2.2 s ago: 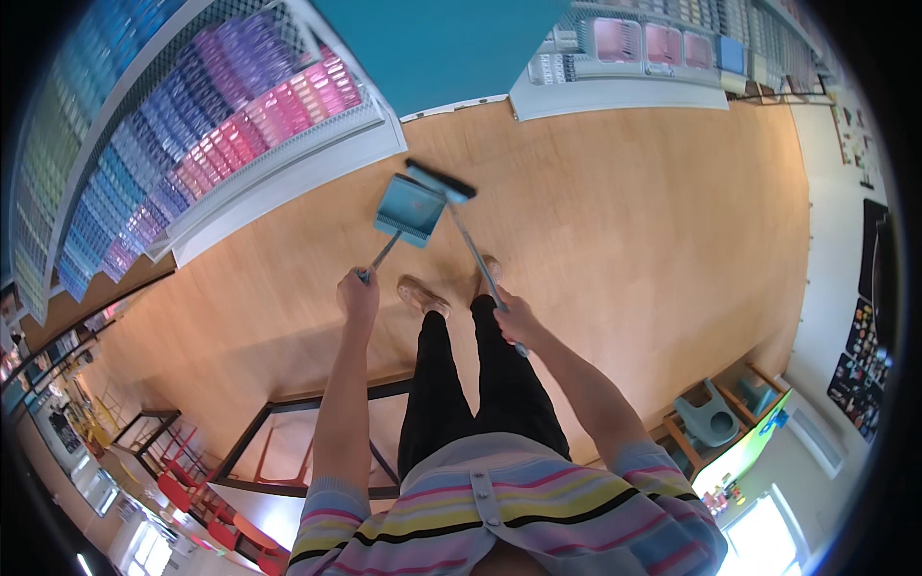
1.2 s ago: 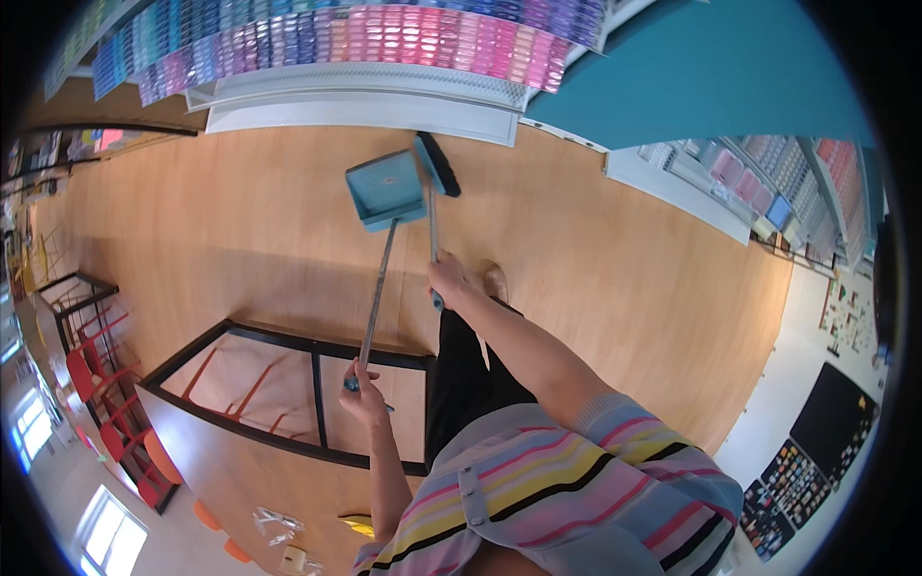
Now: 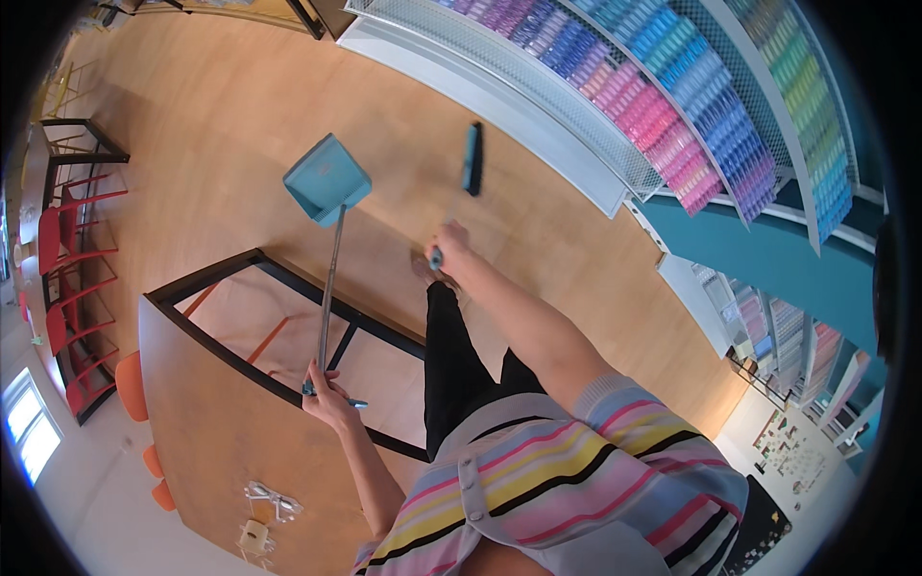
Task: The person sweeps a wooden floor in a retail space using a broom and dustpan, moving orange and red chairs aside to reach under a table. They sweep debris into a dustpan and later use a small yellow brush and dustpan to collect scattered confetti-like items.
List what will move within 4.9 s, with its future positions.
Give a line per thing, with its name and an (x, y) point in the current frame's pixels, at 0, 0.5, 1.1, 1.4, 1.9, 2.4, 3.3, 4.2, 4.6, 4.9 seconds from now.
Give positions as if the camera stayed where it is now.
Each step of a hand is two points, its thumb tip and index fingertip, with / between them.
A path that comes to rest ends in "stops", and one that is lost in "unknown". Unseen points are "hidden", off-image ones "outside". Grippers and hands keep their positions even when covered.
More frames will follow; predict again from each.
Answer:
blue broom with black bristles: (471, 161) (475, 173) (287, 89) (321, 71) (269, 46) (206, 61) (233, 70) (417, 278) (318, 258) (223, 208)
long-handled blue dustpan: (327, 181) (225, 162) (183, 99) (175, 81) (158, 66) (184, 53) (204, 50) (277, 60) (241, 70) (194, 82)
left hand: (310, 367)/(323, 370) (224, 336)/(235, 334) (134, 245)/(144, 247) (117, 204)/(123, 209) (98, 164)/(102, 169) (99, 133)/(102, 138) (105, 99)/(103, 109) (146, 43)/(143, 53) (136, 55)/(137, 62) (115, 66)/(117, 72)
right hand: (435, 230)/(438, 228) (470, 242)/(470, 240) (262, 185)/(275, 176) (284, 168)/(303, 167) (223, 127)/(235, 122) (161, 159)/(177, 151) (188, 164)/(205, 159) (314, 297)/(326, 300) (246, 248)/(253, 248) (156, 210)/(161, 208)

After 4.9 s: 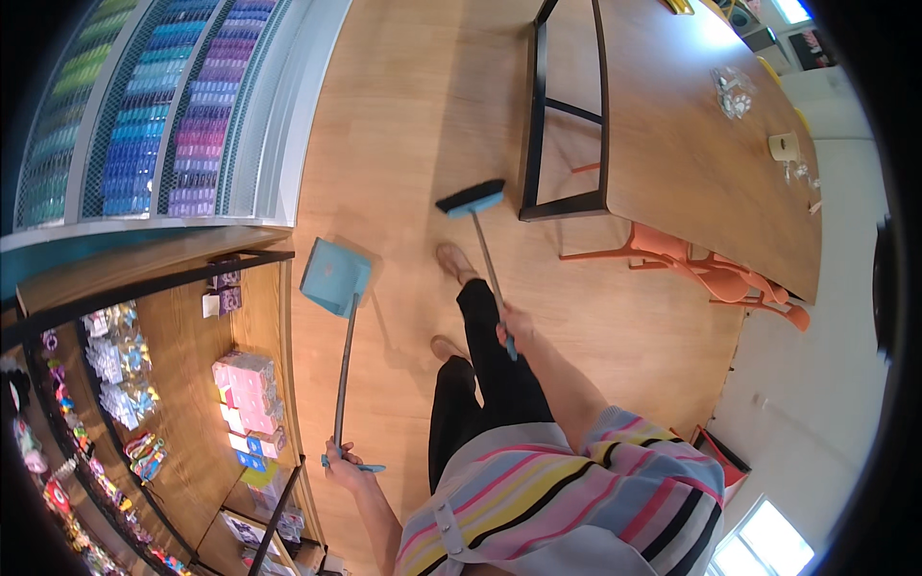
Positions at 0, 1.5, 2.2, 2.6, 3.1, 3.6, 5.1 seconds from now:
blue broom with black bristles: (471, 200) (523, 299) (564, 326) (641, 346) (716, 368) (747, 376) (782, 301)
long-handled blue dustpan: (336, 278) (417, 359) (447, 376) (453, 379) (484, 387) stops
orange plastic chair: (771, 305) (771, 305) (771, 305) (771, 305) (771, 305) (771, 305) (761, 357)
left hand: (326, 441)/(335, 437) (412, 462)/(422, 466) (438, 462)/(443, 466) (457, 471)/(429, 487) (630, 384)/(619, 366) (724, 329)/(717, 323) (766, 395)/(762, 390)
right hand: (502, 307)/(499, 303) (579, 399)/(577, 388) (594, 411)/(590, 402) (644, 452)/(645, 444) (677, 448)/(673, 447) (716, 434)/(714, 437) (777, 354)/(775, 349)

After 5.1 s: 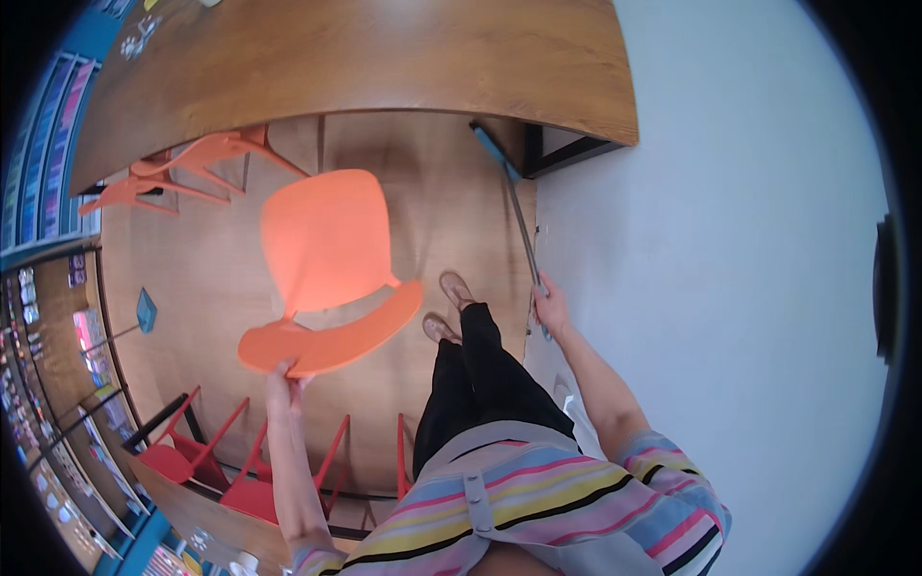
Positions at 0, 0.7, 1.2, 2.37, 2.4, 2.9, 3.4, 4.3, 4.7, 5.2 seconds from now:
blue broom with black bristles: (498, 156) (377, 177) (468, 203) (470, 276) (459, 289) (310, 274) (469, 134) (436, 153) (384, 156) (209, 219)
orange plastic chair: (329, 274) (343, 405) (364, 423) (372, 433) (373, 434) (376, 432) (332, 418) stops
orange plastic chair: (209, 154) (209, 154) (209, 154) (209, 154) (209, 154) (209, 154) (209, 154) (218, 201) (246, 300) (259, 339)
left hand: (288, 357)/(289, 343) (359, 509)/(357, 504) (375, 520)/(373, 519) (406, 521)/(400, 531) (405, 523)/(400, 531) (400, 522)/(394, 535) (342, 432)/(321, 434) (185, 238)/(184, 239) (219, 395)/(217, 392) (238, 429)/(237, 430)
right hand: (536, 286)/(537, 275) (434, 277)/(433, 260) (489, 295)/(495, 277) (478, 343)/(481, 333) (468, 347)/(471, 338) (399, 344)/(403, 321) (460, 141)/(460, 137) (423, 124)/(430, 113) (368, 155)/(373, 142) (278, 249)/(284, 229)

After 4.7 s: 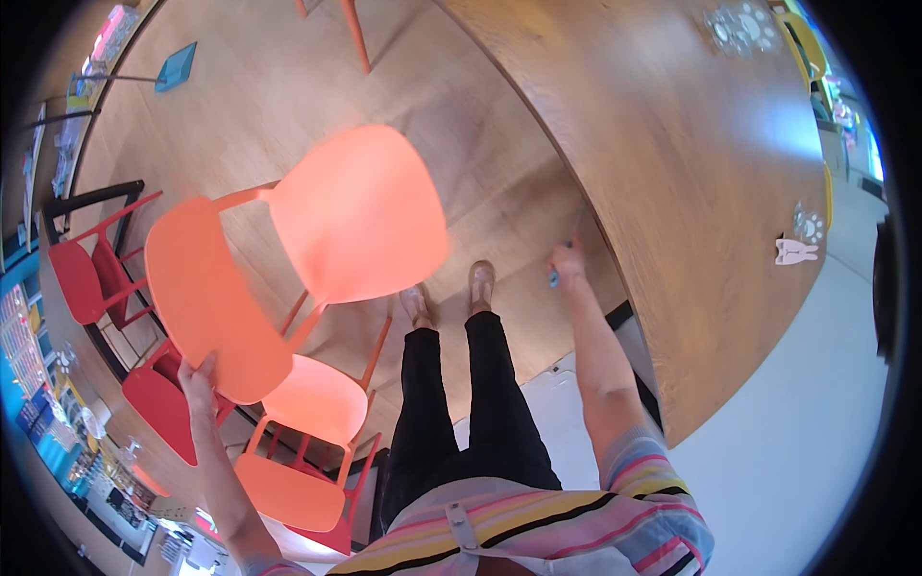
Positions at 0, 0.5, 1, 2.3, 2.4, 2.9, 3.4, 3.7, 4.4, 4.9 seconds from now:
blue broom with black bristles: (562, 262) (357, 118) (573, 202) (479, 169) (434, 157) (527, 180) (580, 361) (583, 384) (596, 410) (545, 359)
orange plastic chair: (310, 248) (279, 287) (284, 289) (291, 284) (288, 283) (306, 279) (432, 253) (532, 249) (596, 321) (615, 333)
left hand: (210, 353)/(205, 339) (199, 370)/(196, 367) (201, 373)/(200, 371) (198, 367)/(200, 365) (197, 366)/(199, 365) (205, 378)/(205, 357) (401, 368)/(404, 347) (549, 356)/(549, 339) (652, 403)/(649, 392) (617, 426)/(616, 419)
right hand: (556, 246)/(566, 233) (421, 280)/(438, 251) (561, 235)/(557, 234) (472, 260)/(478, 253) (439, 281)/(448, 262) (513, 402)/(528, 374) (510, 477)/(527, 462) (506, 489)/(521, 476) (522, 503)/(532, 491) (524, 491)/(530, 473)

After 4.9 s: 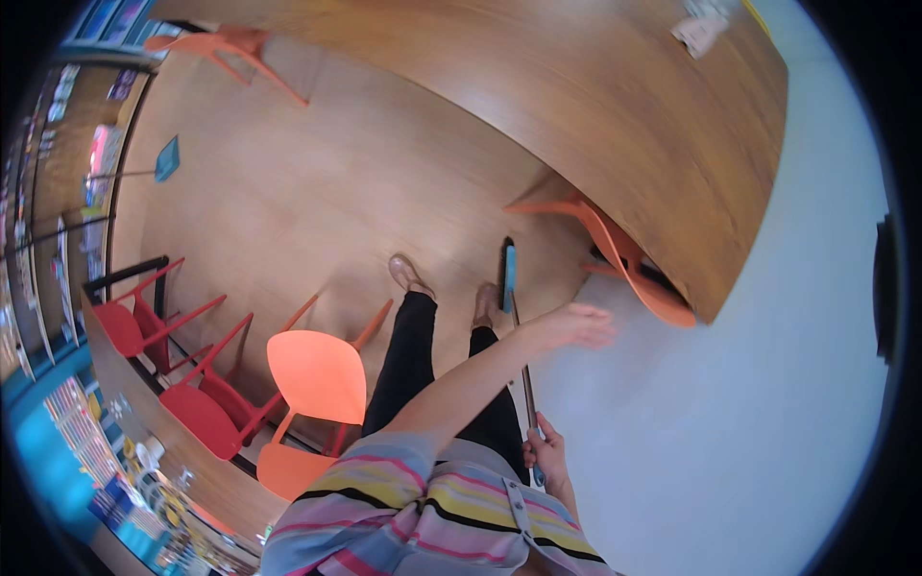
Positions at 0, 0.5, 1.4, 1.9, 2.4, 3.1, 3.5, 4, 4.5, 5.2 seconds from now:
blue broom with black bristles: (509, 276) (389, 161) (398, 120) (386, 103) (285, 38) (326, 40) (298, 15) (229, 52) (228, 38) (190, 112)
orange plastic chair: (223, 46) (223, 46) (223, 46) (197, 76) (210, 208) (209, 216) (230, 227) (228, 222) (213, 215) (202, 218)
left hand: (604, 315)/(611, 314) (337, 339)/(355, 337) (179, 49)/(190, 64) (174, 120)/(176, 122) (171, 294)/(172, 291) (167, 295)/(171, 299) (168, 311)/(172, 315) (173, 311)/(178, 314) (168, 299)/(174, 303) (175, 295)/(180, 300)
right hand: (532, 436)/(541, 416) (397, 269)/(411, 250) (396, 96)/(406, 93) (385, 81)/(384, 83) (312, 97)/(316, 96) (334, 58)/(332, 57) (301, 46)/(301, 45) (268, 88)/(272, 79) (265, 69)/(267, 62) (224, 117)/(234, 109)

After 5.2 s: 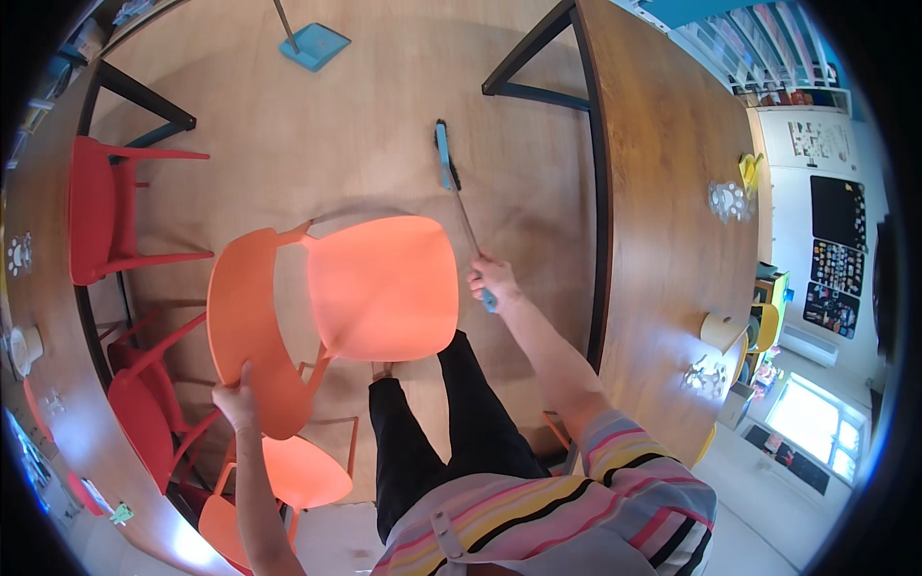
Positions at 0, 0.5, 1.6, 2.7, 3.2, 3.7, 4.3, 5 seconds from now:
blue broom with black bristles: (447, 158) (553, 305) (499, 461) (465, 410) (460, 398) (356, 307) (422, 251) (554, 150)
orange plastic chair: (343, 305) (349, 297) (537, 360) (563, 399) stops
left hand: (247, 362)/(244, 364) (234, 346)/(232, 339) (535, 392)/(534, 379) (565, 474)/(545, 439) (229, 496)/(208, 489) (243, 538)/(230, 545) (289, 509)/(278, 503) (332, 516)/(321, 510)
right hand: (475, 262)/(480, 249) (498, 427)/(512, 412) (409, 546)/(424, 538) (444, 544)/(454, 530) (443, 463)/(446, 457) (392, 394)/(395, 383) (406, 309)/(409, 310) (520, 206)/(525, 208)

